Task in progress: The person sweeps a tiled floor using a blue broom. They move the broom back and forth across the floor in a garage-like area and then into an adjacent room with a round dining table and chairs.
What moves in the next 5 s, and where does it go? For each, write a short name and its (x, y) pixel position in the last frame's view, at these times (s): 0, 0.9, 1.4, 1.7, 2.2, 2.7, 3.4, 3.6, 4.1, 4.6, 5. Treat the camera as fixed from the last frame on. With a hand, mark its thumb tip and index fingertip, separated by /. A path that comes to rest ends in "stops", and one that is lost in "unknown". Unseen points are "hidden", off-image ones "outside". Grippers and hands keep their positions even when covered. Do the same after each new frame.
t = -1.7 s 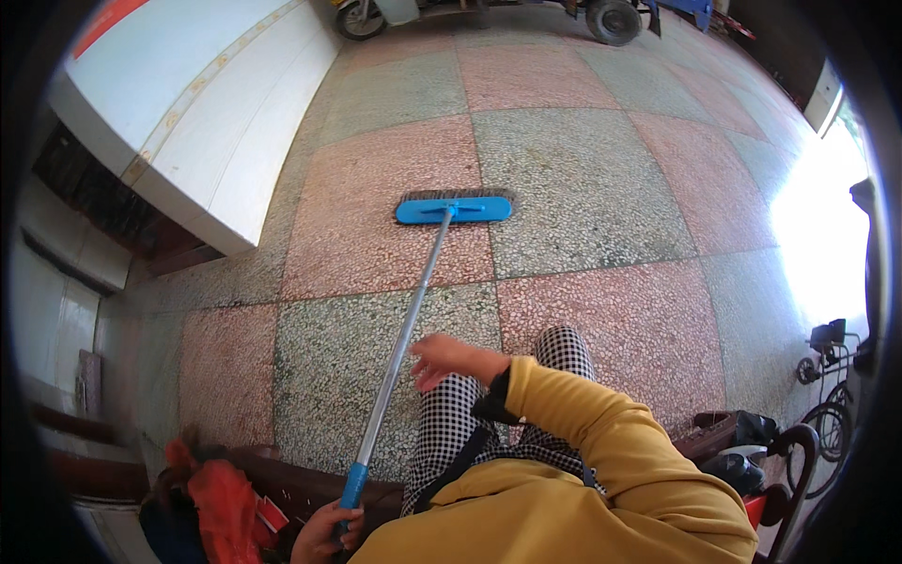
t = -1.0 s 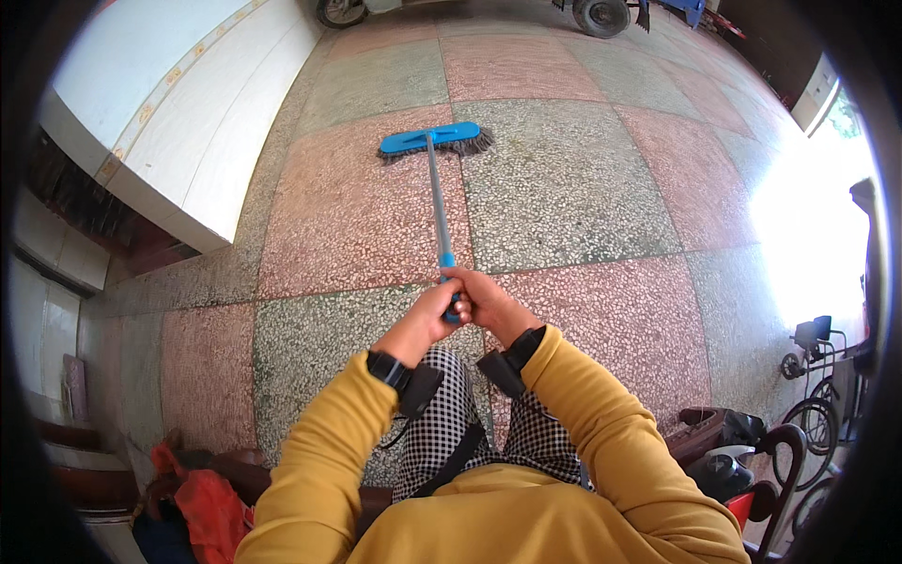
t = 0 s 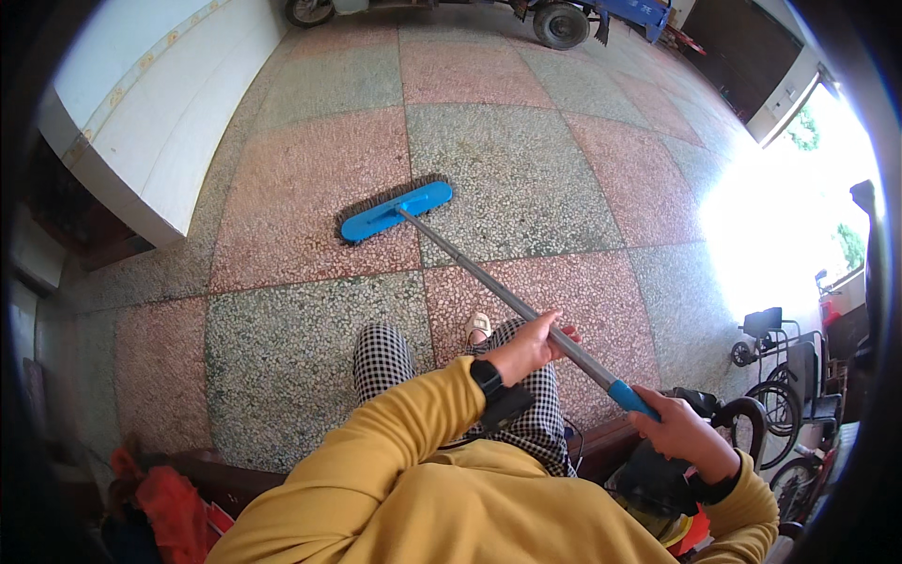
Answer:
blue broom with metal handle: (458, 257) (361, 187) (323, 325) (280, 352) (225, 339) (424, 292) (435, 207) (402, 188) (380, 176) (471, 279) (495, 280)
left hand: (554, 310)/(560, 325) (407, 219)/(407, 224) (452, 303)/(460, 310) (365, 324)/(371, 332) (256, 337)/(258, 345) (495, 315)/(505, 335) (458, 238)/(460, 250) (406, 216)/(409, 228) (388, 213)/(409, 227) (540, 367)/(547, 367) (556, 368)/(561, 384)
right hand: (637, 420)/(636, 390) (463, 287)/(444, 248) (636, 329)/(563, 299) (515, 338)/(447, 324) (330, 370)/(300, 351) (647, 382)/(628, 351) (557, 309)/(545, 274) (476, 293)/(470, 254) (410, 239)/(413, 223) (597, 448)/(595, 408) (606, 456)/(610, 415)

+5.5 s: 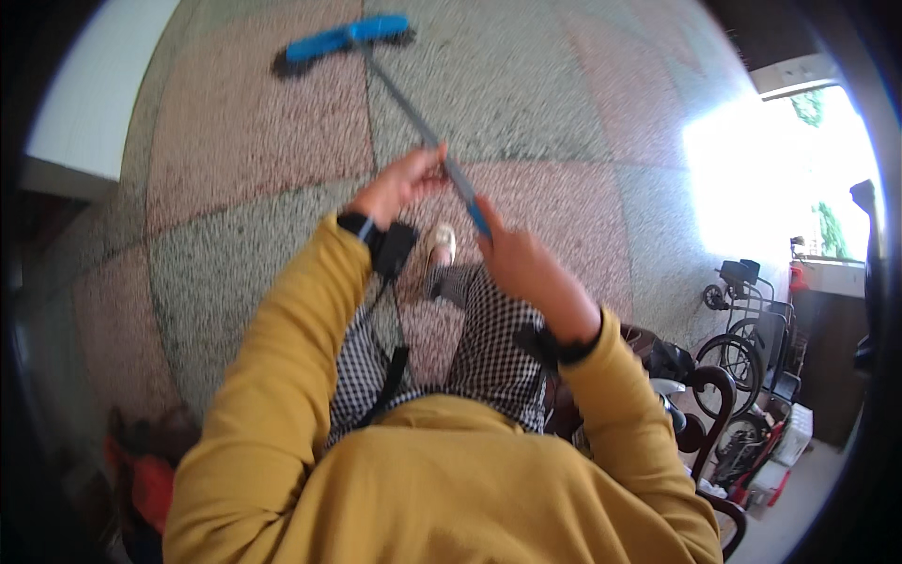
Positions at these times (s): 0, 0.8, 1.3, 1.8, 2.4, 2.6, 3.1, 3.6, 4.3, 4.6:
blue broom with metal handle: (402, 102) (356, 97) (394, 203) (347, 74) (323, 96) (290, 162) (276, 206) (295, 130) (337, 142) (382, 187)
left hand: (446, 149)/(451, 159) (403, 182)/(433, 200) (525, 303)/(518, 311) (398, 162)/(399, 179) (316, 240)/(349, 258) (281, 390)/(281, 388) (234, 505)/(221, 512) (210, 416)/(193, 420) (205, 426)/(183, 423) (232, 463)/(207, 460)
right hand: (479, 240)/(487, 196) (432, 234)/(440, 200) (545, 430)/(560, 376) (387, 238)/(402, 194) (328, 245)/(352, 209) (287, 374)/(278, 339) (239, 371)/(225, 369) (259, 222)/(249, 214) (271, 237)/(262, 224) (297, 282)/(296, 265)

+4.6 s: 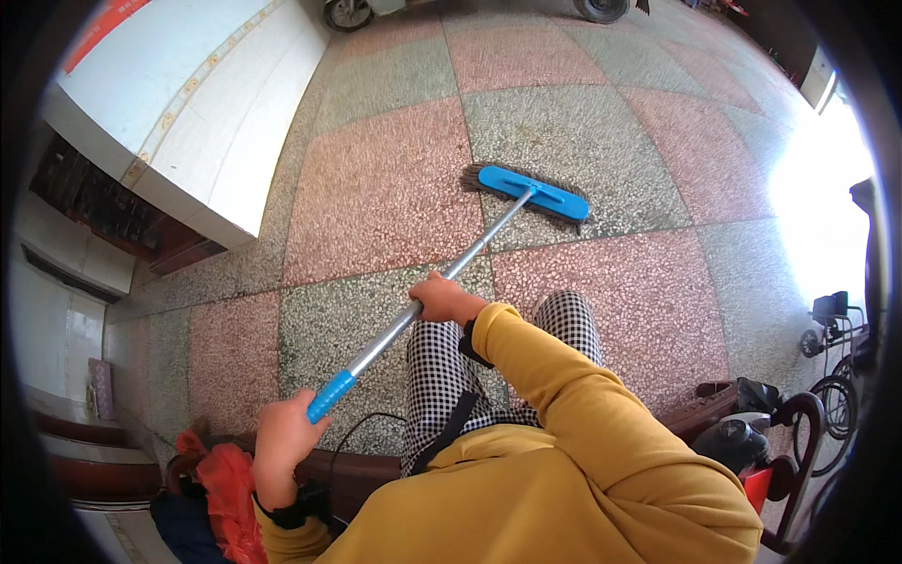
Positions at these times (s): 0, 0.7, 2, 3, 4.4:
blue broom with metal handle: (483, 241) (565, 284) (653, 330) (772, 271) (755, 311)
left hand: (328, 421)/(308, 411) (326, 389)/(316, 371) (416, 413)/(411, 383) (501, 297)/(499, 267) (484, 351)/(478, 323)
right hand: (418, 316)/(419, 304) (459, 340)/(462, 331) (611, 328)/(606, 332) (748, 294)/(746, 298) (709, 337)/(704, 341)

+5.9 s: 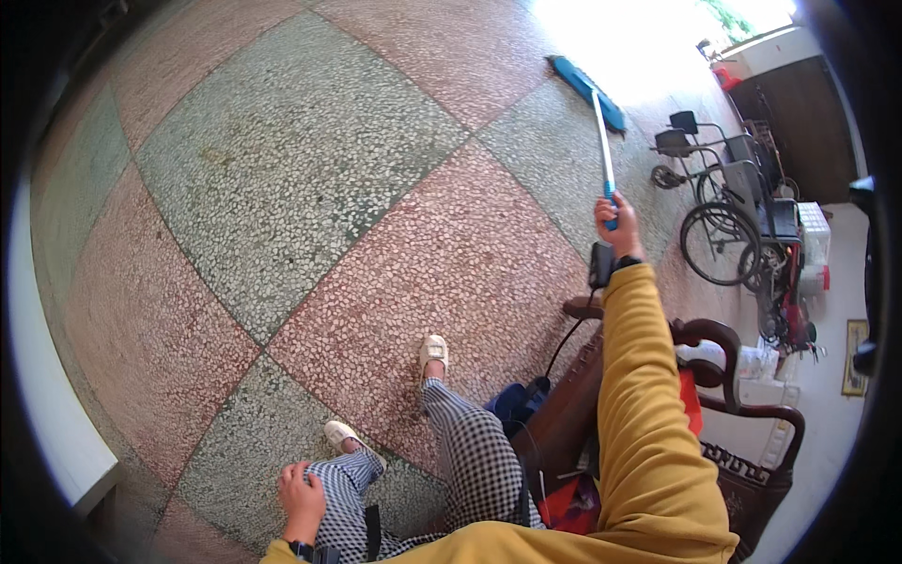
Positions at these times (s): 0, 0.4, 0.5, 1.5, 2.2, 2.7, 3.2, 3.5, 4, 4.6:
blue broom with metal handle: (603, 135) (663, 206) (675, 210) (684, 63) (682, 36) (688, 29) (692, 25) (692, 23) stops
left hand: (312, 479)/(306, 469) (344, 521)/(338, 519) (333, 517)/(331, 524) (377, 39)/(370, 50) outside outside outside outside outside outside
right hand: (610, 193)/(604, 201) (635, 398)/(623, 411) (647, 395)/(636, 410) (683, 103)/(681, 104) (675, 50)/(675, 51) (689, 47)/(688, 48) (690, 36)/(689, 37) (692, 35)/(691, 36) (695, 31)/(694, 32) (690, 21)/(689, 21)

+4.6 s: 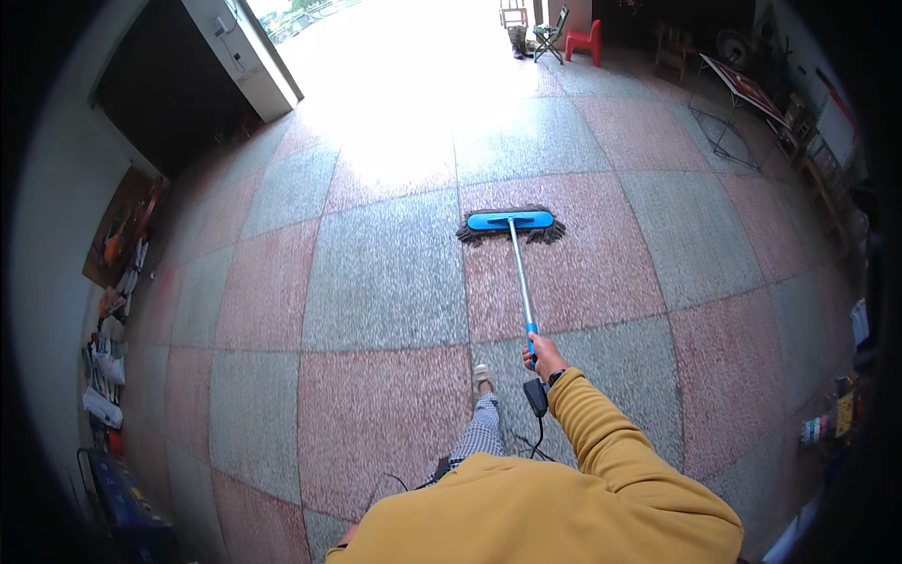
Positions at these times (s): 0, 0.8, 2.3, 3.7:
blue broom with metal handle: (520, 268) (510, 120) (484, 39) (460, 15)
left hand: (370, 520)/(371, 520) (371, 281)/(374, 283) (408, 102)/(407, 106) (419, 40)/(420, 43)
right hand: (532, 331)/(530, 342) (522, 154)/(522, 161) (502, 48)/(504, 50) (474, 20)/(474, 21)

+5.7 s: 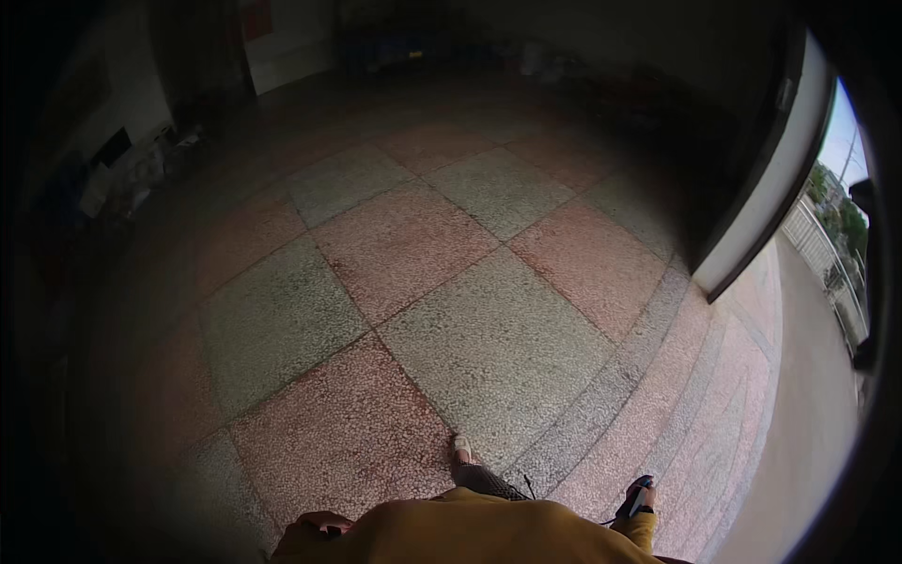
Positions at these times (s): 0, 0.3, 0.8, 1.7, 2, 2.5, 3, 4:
blue broom with metal handle: (643, 484) (604, 353) (369, 182) (326, 155) (311, 144) (300, 130) (289, 113) (270, 98)
left hand: (345, 522)/(343, 526) (321, 496)/(323, 501) (312, 441)/(317, 444) (325, 178)/(330, 185) (312, 168)/(320, 165) (309, 137)/(317, 142) (295, 118)/(301, 122) (275, 104)/(277, 105)
right hand: (637, 487)/(634, 488) (597, 352)/(596, 355) (373, 174)/(374, 173) (337, 173)/(339, 176) (311, 162)/(313, 166) (308, 143)/(307, 145) (295, 120)/(293, 121) (271, 100)/(271, 105)

